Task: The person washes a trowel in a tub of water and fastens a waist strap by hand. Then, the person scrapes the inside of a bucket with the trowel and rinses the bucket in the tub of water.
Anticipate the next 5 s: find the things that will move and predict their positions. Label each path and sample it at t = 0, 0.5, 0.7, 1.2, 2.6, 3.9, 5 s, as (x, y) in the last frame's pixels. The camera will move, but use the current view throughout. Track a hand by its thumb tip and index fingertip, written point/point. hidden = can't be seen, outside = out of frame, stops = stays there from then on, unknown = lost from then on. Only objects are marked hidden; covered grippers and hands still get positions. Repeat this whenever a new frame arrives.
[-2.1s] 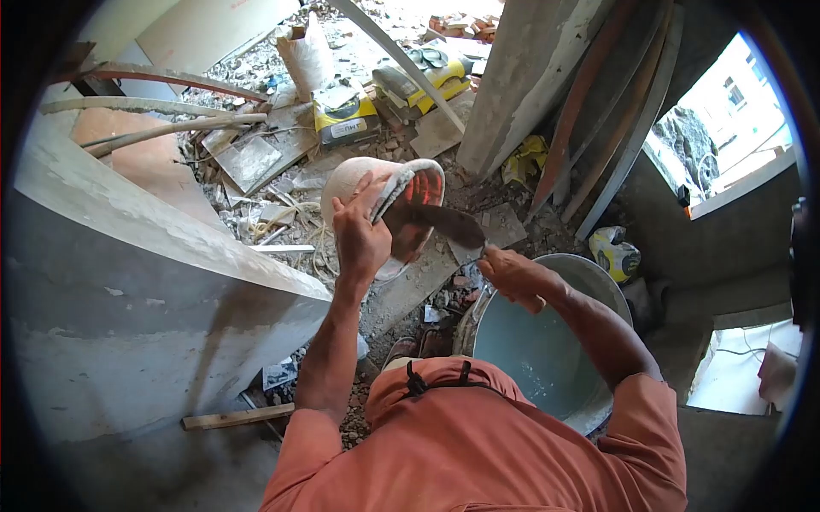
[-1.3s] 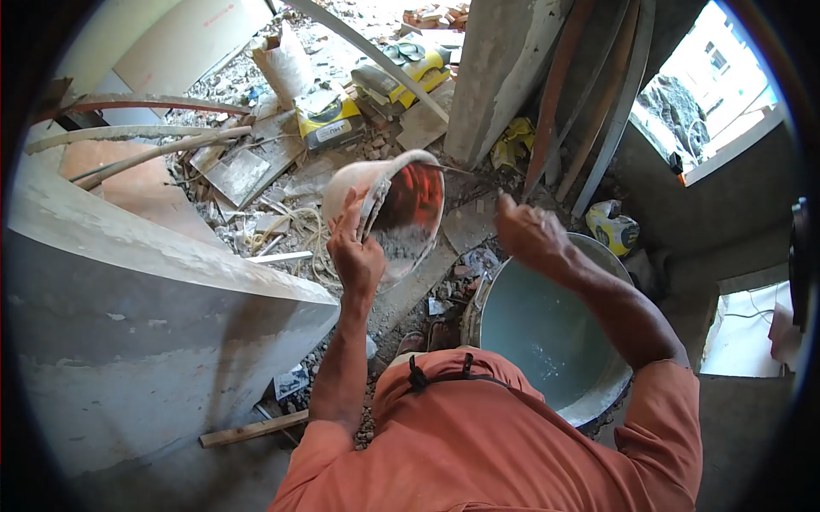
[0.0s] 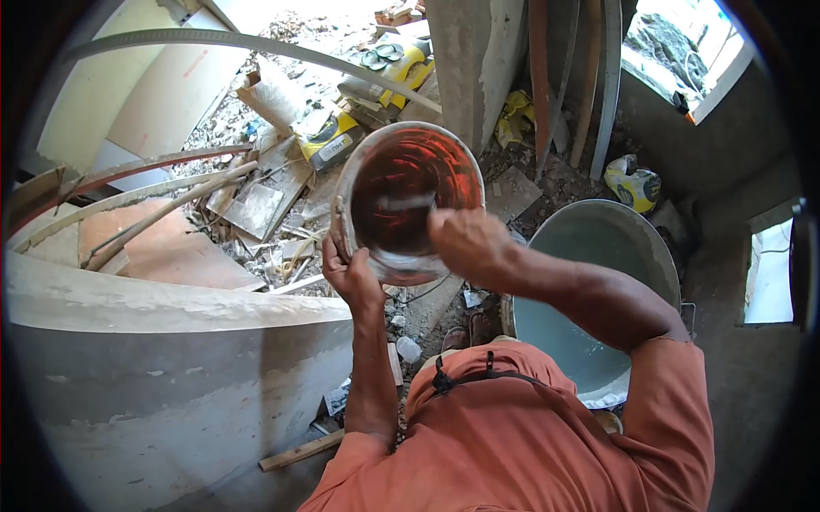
cement-stained orange bucket: (407, 202) (404, 204) (402, 204) (397, 197) (395, 185) (381, 211) (369, 206)
wooden-handled trowel: (416, 202) (405, 236) (406, 171) (426, 213) (391, 229) (406, 253) (414, 178)
left hand: (364, 250)/(346, 220) (352, 249)/(337, 214) (354, 253)/(336, 218) (344, 247)/(322, 215) (347, 250)/(317, 208) (350, 260)/(331, 241) (354, 244)/(330, 220)
right hand: (446, 236)/(454, 227) (446, 257)/(445, 246) (453, 217)/(457, 212) (463, 240)/(465, 235) (463, 266)/(451, 232) (423, 253)/(422, 279) (440, 214)/(443, 205)

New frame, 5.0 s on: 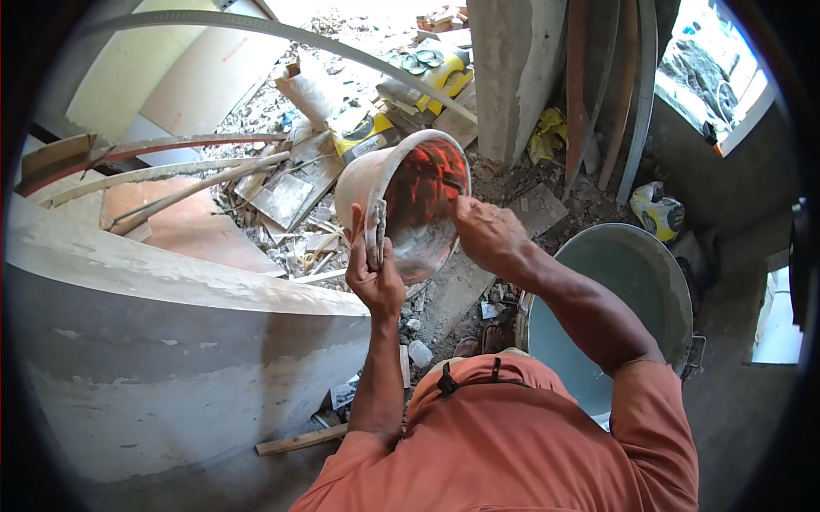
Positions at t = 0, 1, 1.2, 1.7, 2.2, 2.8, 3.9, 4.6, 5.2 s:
cement-stained orange bucket: (404, 205) (414, 215) (411, 210) (421, 209) (409, 212) (377, 210) (411, 217) (425, 209) (414, 209)
wooden-handled trowel: (448, 183) (446, 235) (446, 229) (457, 201) (437, 258) (522, 196) (449, 257) (467, 204) (454, 212)
left hand: (385, 240)/(364, 214) (369, 255)/(352, 237) (367, 251)/(354, 236) (374, 244)/(360, 225) (378, 257)/(361, 231) (362, 239)/(346, 216) (395, 255)/(381, 232) (395, 249)/(376, 228) (379, 251)/(366, 239)
right hand: (470, 220)/(474, 212) (482, 263)/(484, 262) (482, 260)/(484, 254) (486, 245)/(485, 242) (458, 264)/(460, 287) (540, 247)/(547, 235) (465, 277)/(466, 275) (489, 229)/(495, 220) (469, 248)/(474, 239)

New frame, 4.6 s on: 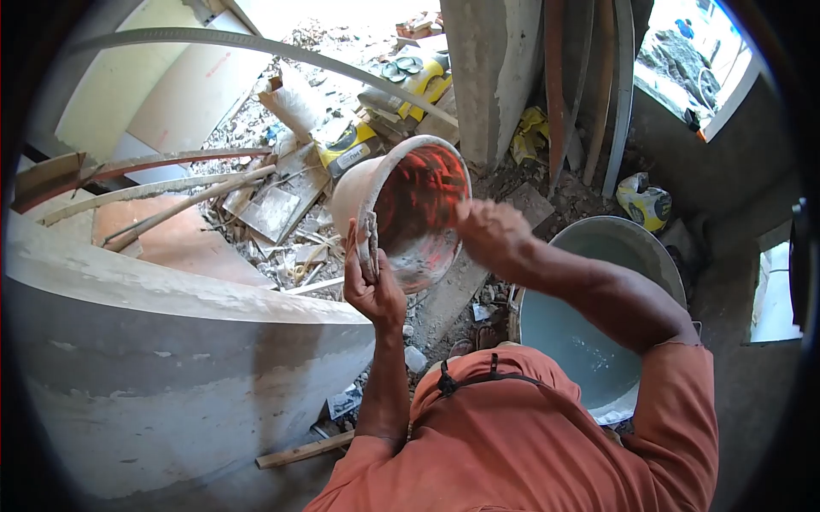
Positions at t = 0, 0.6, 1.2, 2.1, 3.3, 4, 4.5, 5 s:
cement-stained orange bucket: (404, 211) (392, 213) (393, 218) (403, 215) (394, 229) (424, 227) (419, 288) (441, 278)
wooden-handled trowel: (446, 205) (433, 213) (424, 251) (441, 211) (523, 196) (497, 208) (517, 245) (537, 204)
left hand: (376, 253)/(357, 233) (361, 256)/(347, 244) (364, 260)/(344, 237) (378, 255)/(363, 232) (334, 237)/(324, 218) (365, 245)/(355, 224) (391, 292)/(381, 279) (402, 275)/(397, 258)
right hand: (469, 228)/(475, 218) (450, 247)/(454, 239) (446, 257)/(464, 275) (456, 251)/(462, 237) (556, 213)/(557, 197) (526, 243)/(538, 234) (517, 272)/(523, 277) (550, 243)/(556, 244)

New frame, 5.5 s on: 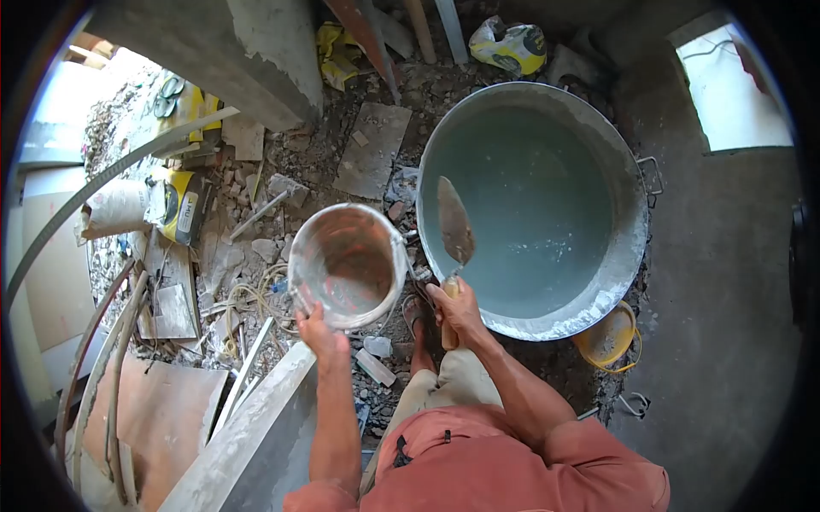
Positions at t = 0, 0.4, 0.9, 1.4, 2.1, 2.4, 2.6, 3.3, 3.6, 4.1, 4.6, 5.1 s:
cement-stained orange bucket: (347, 265) (462, 221) (429, 212) (471, 230) (513, 238) (510, 247) (499, 235) (510, 253) (506, 268) (506, 255) (510, 266) (507, 266)
wooden-handled trowel: (457, 243) (538, 252) (538, 243) (551, 250) (574, 263) (548, 238) (532, 229) (580, 265) (589, 282) (594, 266) (606, 270) (605, 273)
left hand: (319, 304)/(304, 291) (425, 254)/(411, 237) (392, 256)/(368, 235) (431, 259)/(413, 236) (483, 247)/(478, 239) (499, 275)/(495, 267) (494, 272)/(489, 266) (535, 268)/(529, 268) (552, 285)/(543, 284) (543, 279)/(529, 276) (556, 296)/(539, 288) (581, 308)/(556, 299)
right hand: (429, 290)/(434, 294) (490, 281)/(494, 280) (524, 255)/(520, 264) (496, 269)/(494, 274) (541, 268)/(541, 273) (521, 255)/(524, 262) (505, 245)/(509, 251) (550, 272)/(548, 274) (556, 286)/(551, 286) (558, 278)/(555, 281) (568, 283)/(563, 284) (569, 287)/(565, 289)

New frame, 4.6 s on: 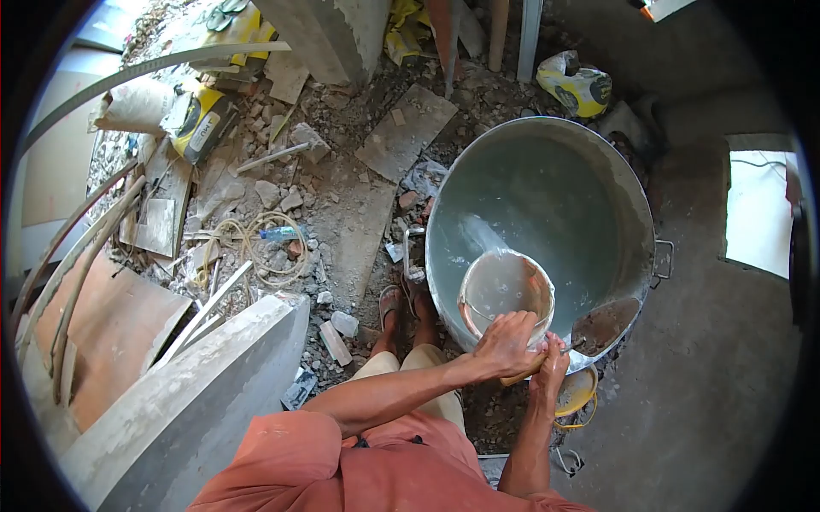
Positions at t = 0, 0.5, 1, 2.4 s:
cement-stained orange bucket: (506, 298) (504, 297) (416, 276) (110, 261)
wooden-handled trowel: (593, 334) (591, 336) (574, 301) (325, 67)
left hand: (541, 343)/(527, 330) (564, 367)/(543, 350) (504, 290)/(470, 292) (99, 274)/(109, 274)
right hand: (554, 333)/(548, 332) (553, 337)/(549, 337) (548, 313)/(544, 325) (348, 74)/(355, 72)

